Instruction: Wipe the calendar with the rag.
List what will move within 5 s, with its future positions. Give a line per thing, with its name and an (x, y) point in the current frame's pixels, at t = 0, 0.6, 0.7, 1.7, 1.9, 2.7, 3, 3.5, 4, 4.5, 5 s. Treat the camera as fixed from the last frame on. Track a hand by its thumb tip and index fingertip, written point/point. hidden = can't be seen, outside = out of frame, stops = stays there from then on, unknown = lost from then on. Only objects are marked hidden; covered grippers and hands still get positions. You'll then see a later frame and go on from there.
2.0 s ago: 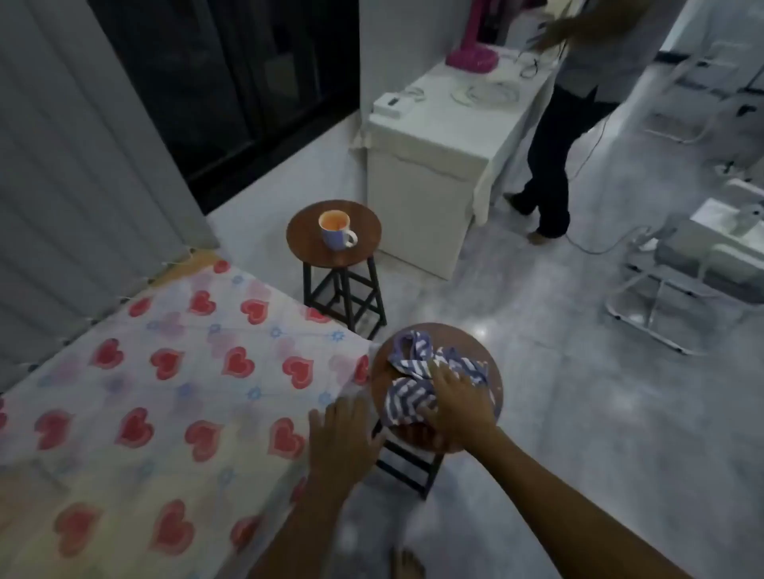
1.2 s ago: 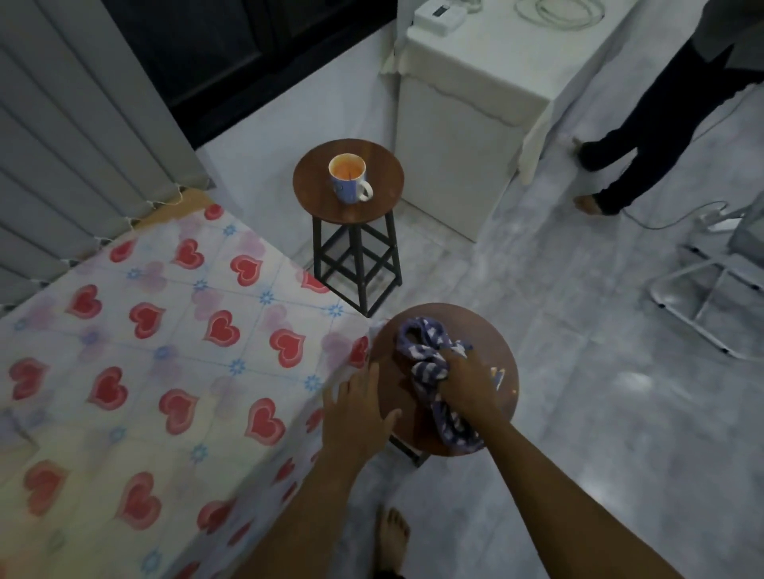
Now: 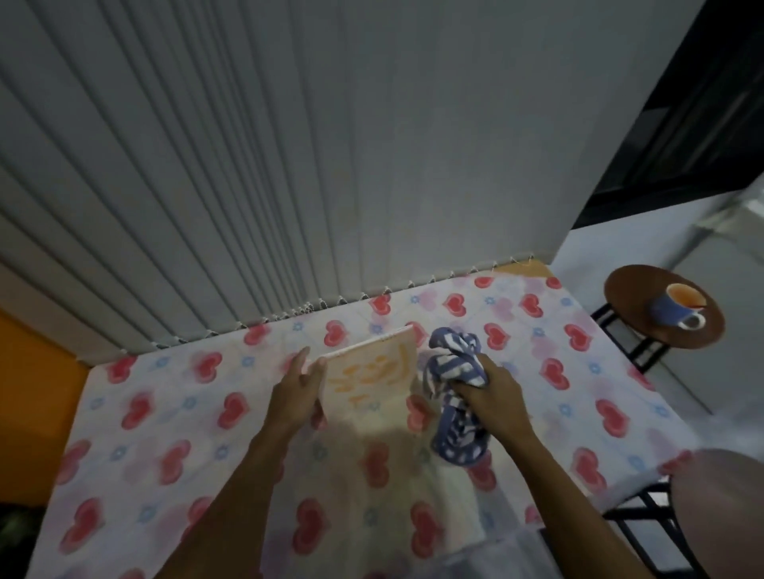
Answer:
blue and white striped rag: (455, 392) (454, 359) (438, 346) (428, 287) (450, 287) (426, 299) (389, 336) (394, 344) (429, 276) (437, 263) (415, 296)
cream desk calendar: (370, 374) (368, 345) (374, 331) (406, 327) (408, 327) (404, 310) (393, 305) (377, 297) (395, 322) (394, 314) (400, 311)
left hand: (319, 358)/(310, 349) (319, 311)/(332, 323) (319, 307)/(335, 311) (366, 303)/(384, 302) (364, 297)/(381, 301) (349, 296)/(373, 297) unknown
right hand: (458, 376)/(459, 365) (450, 343)/(454, 336) (437, 332)/(436, 325) (425, 297)/(427, 271) (429, 300)/(435, 276) (428, 301)/(428, 274) (366, 389)/(373, 342) (396, 341)/(393, 322) (392, 299)/(394, 259) (407, 279)/(412, 257) (387, 326)/(385, 292)

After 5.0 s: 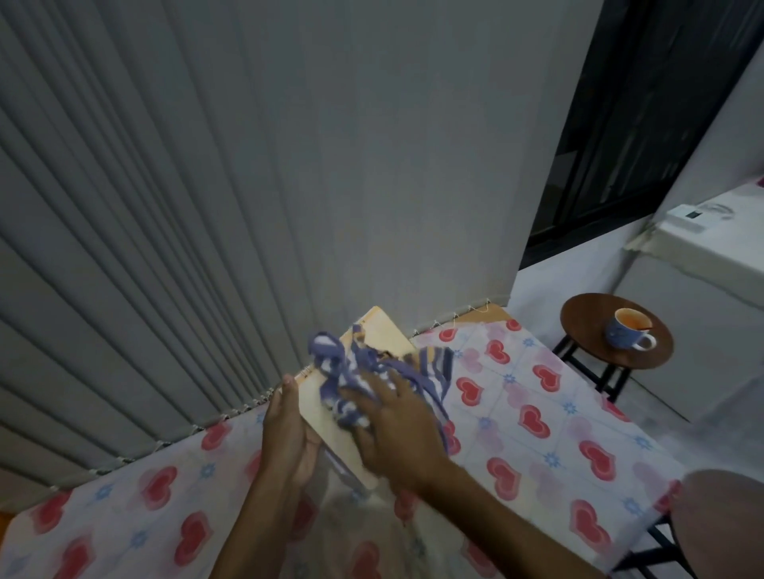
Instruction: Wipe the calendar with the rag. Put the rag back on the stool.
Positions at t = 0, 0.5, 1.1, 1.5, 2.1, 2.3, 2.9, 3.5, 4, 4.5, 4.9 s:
blue and white striped rag: (376, 378) (358, 407) (398, 391) (371, 408) (387, 386) (437, 382) (449, 428) (437, 458) (439, 463) (544, 455) (755, 523)
cream desk calendar: (364, 394) (363, 374) (342, 380) (344, 367) (361, 408) (352, 410) (343, 464) (348, 469) (337, 472) stops
left hand: (292, 374)/(311, 373) (284, 375)/(297, 371) (265, 373)/(286, 369) (264, 366)/(286, 363) (303, 384)/(325, 386) (275, 393)/(300, 394) (289, 445)/(296, 450) (278, 462)/(277, 469) (283, 448)/(259, 426) (537, 449)/(504, 393) outside/(731, 464)
right hand: (351, 417)/(344, 379) (335, 454)/(326, 427) (400, 385)/(396, 371) (380, 401)/(378, 377) (401, 373)/(398, 366) (448, 337)/(444, 355) (451, 381)/(448, 395) (437, 410)/(434, 420) (436, 416)/(434, 428) (559, 430)/(553, 431) outside

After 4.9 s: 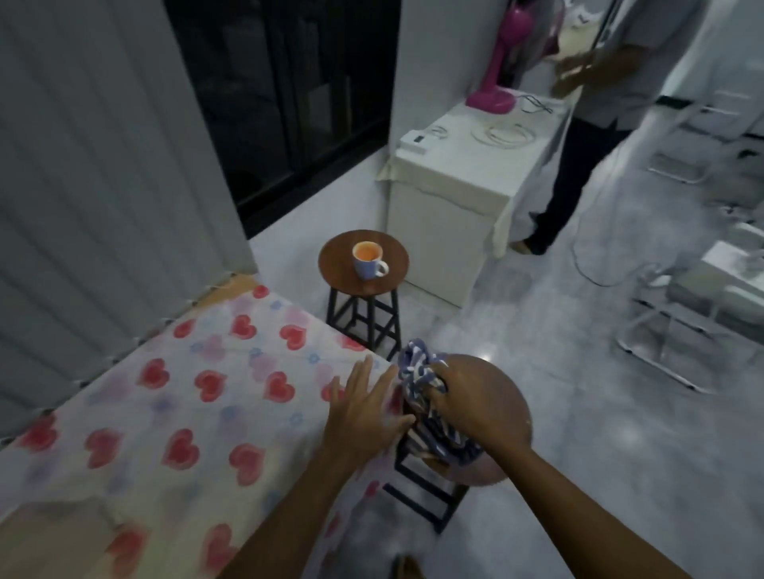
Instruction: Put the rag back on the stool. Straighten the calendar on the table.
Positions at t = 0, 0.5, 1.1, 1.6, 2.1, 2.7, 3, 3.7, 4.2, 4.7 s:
blue and white striped rag: (427, 404) (475, 410) (472, 408) (458, 397) (458, 397) (458, 397) (458, 397) hidden hidden hidden
cream desk calendar: (54, 543) (54, 543) (54, 543) (54, 543) (54, 543) (42, 559) (48, 560) outside outside outside
left hand: (416, 416)/(395, 371) (476, 407)/(457, 362) (466, 411)/(443, 373) (362, 399)/(329, 370) outside outside outside outside outside outside
right hand: (432, 383)/(428, 374) (473, 397)/(474, 369) (472, 412)/(467, 387) (359, 390)/(351, 361) (114, 512)/(115, 463) (33, 567)/(55, 499) (16, 545)/(46, 506) outside outside outside

